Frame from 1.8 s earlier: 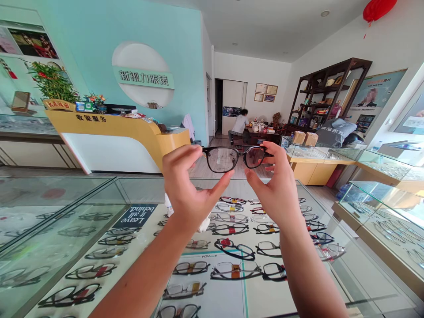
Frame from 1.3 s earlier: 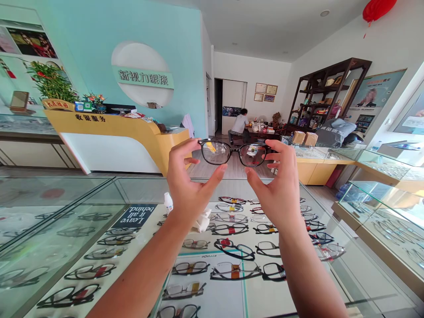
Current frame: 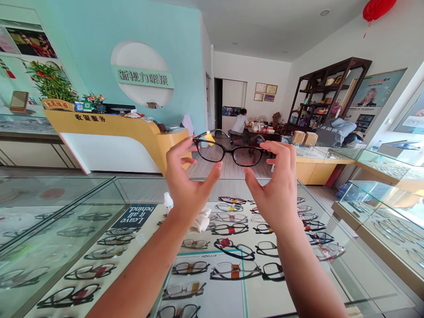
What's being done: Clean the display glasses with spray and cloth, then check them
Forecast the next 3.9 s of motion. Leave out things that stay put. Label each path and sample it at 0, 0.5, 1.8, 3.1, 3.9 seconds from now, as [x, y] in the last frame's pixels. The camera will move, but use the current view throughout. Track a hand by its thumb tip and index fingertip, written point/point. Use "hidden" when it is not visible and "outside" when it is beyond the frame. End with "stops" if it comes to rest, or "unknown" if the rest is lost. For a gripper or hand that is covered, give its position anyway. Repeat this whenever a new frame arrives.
left hand: [224, 165]/[193, 139] [227, 172]/[195, 149] [224, 163]/[196, 144] [220, 163]/[191, 141] [220, 165]/[191, 141]
right hand: [254, 169]/[257, 145] [254, 169]/[255, 142] [251, 168]/[258, 143] [254, 161]/[255, 149] [259, 157]/[255, 151]

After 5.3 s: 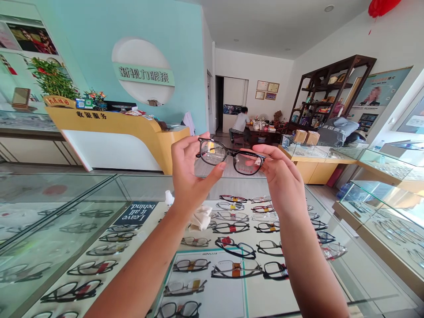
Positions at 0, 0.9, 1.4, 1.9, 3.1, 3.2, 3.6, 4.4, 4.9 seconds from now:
black glasses with yellow tag: [230, 155] [233, 168] [241, 159] [316, 184] [294, 195] stops
black glasses with red tag: [276, 271] [276, 271] [276, 271] [276, 271] [276, 271] [276, 271] [293, 281] [281, 251] [281, 250]
left hand: [229, 168]/[202, 139] [238, 179]/[224, 147] [226, 168]/[215, 155] [232, 180]/[231, 183] [239, 186]/[234, 191] [241, 189]/[236, 194] [253, 212]/[246, 216] [251, 219]/[245, 223] [247, 215]/[240, 220]
right hand: [267, 158]/[251, 151] [238, 173]/[237, 178] [243, 165]/[241, 169] [320, 182]/[315, 182] unknown

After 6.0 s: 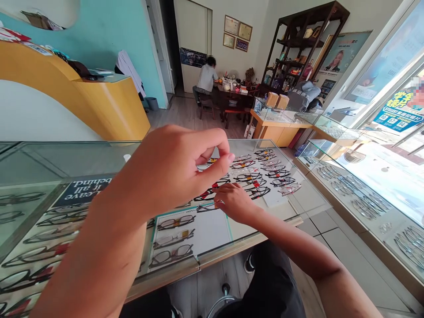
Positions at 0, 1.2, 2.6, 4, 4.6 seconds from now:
black glasses with red tag: [257, 193] [253, 193] [222, 155] [216, 161] [217, 161]
thin-framed glasses with orange tag: [211, 206] [217, 196] stops
left hand: [225, 155]/[221, 163] [225, 156]/[220, 164] [203, 154]/[202, 163] [213, 167]/[208, 165] [210, 163]/[205, 163]
right hand: [216, 202]/[216, 207] [249, 184]/[246, 187] [225, 158]/[214, 158] [218, 162]/[218, 166] [219, 161]/[221, 164]

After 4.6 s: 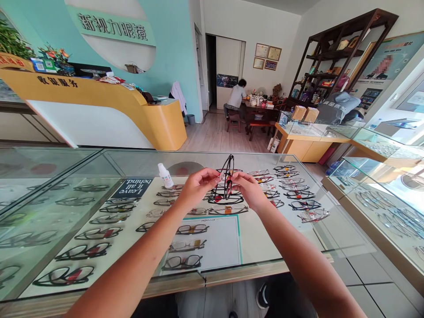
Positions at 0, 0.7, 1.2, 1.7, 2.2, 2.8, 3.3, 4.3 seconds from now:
black glasses with red tag: [228, 178] [230, 175] [229, 177] [229, 177] [243, 167] [245, 167] [240, 170] [220, 181]
small white spray bottle: [166, 176] [166, 176] [166, 176] [166, 176] [166, 176] [163, 173] [182, 167] [207, 182]
left hand: [222, 178]/[219, 176] [204, 164]/[196, 163] [216, 172]/[216, 174] [215, 173]/[210, 175] [196, 166]/[191, 164] [174, 173]/[164, 165] [194, 167]/[188, 163] [209, 171]/[213, 182]
right hand: [231, 177]/[233, 180] [235, 176]/[237, 178] [232, 176]/[236, 180] [233, 178]/[235, 181] [246, 168]/[249, 174] [247, 168]/[251, 172] [242, 173]/[245, 173] [220, 187]/[224, 188]

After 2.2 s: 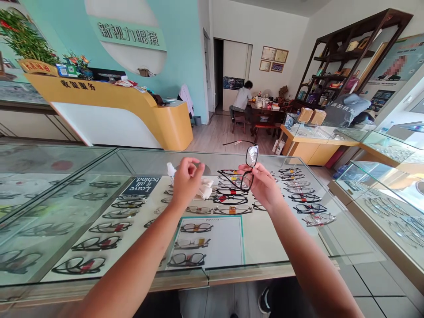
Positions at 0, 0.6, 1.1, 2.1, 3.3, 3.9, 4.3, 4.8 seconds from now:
black glasses with red tag: [249, 168] [250, 168] [245, 170] [226, 181] [237, 174] stops
small white spray bottle: [171, 170] [172, 172] [190, 167] [214, 181] [196, 168] [177, 171] stops
left hand: [203, 165]/[198, 164] [182, 172]/[173, 164] [201, 166]/[195, 163] [215, 171]/[218, 181] [203, 164]/[202, 168] [184, 172]/[181, 170] [173, 164]/[166, 160] [205, 188]/[195, 188]
right hand: [252, 168]/[254, 174] [252, 169]/[256, 173] [248, 173]/[250, 174] [226, 187]/[230, 188] [240, 176]/[242, 179] [239, 177]/[242, 179] stops

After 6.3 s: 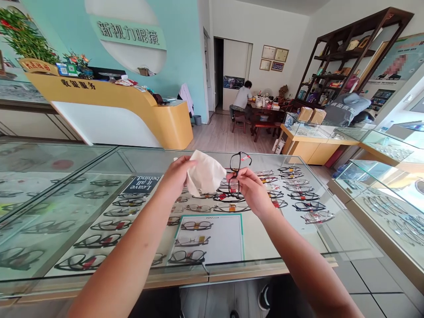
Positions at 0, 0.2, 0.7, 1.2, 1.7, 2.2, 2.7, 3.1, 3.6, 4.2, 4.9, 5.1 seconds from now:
black glasses with red tag: [235, 173] [233, 175] [230, 177] [229, 180] [228, 181] [226, 181] [224, 183] [228, 183] stops
cream cleaning cloth: [205, 173] [211, 179] [224, 174] [228, 176] [231, 173] [231, 171] [229, 174] [229, 178] [228, 172] [230, 171] [227, 177] [227, 177]
left hand: [199, 161]/[195, 162] [211, 166]/[207, 163] [224, 172]/[221, 171] [226, 172]/[218, 172] [226, 175]/[226, 179] [227, 179]/[224, 177] [225, 175]/[218, 178] [221, 172]/[221, 173] [225, 176]/[222, 173] [226, 175]/[221, 182] [228, 184]/[225, 183] [230, 185]/[226, 182]
right hand: [237, 175]/[240, 178] [236, 177]/[239, 179] [233, 178]/[236, 181] [230, 181]/[232, 185] [229, 183]/[232, 187] [228, 184]/[230, 189] [225, 186]/[224, 193] [229, 184]/[226, 194] [229, 182]/[228, 187] [229, 183]/[227, 185] [229, 186]/[226, 192] [228, 186]/[226, 192]

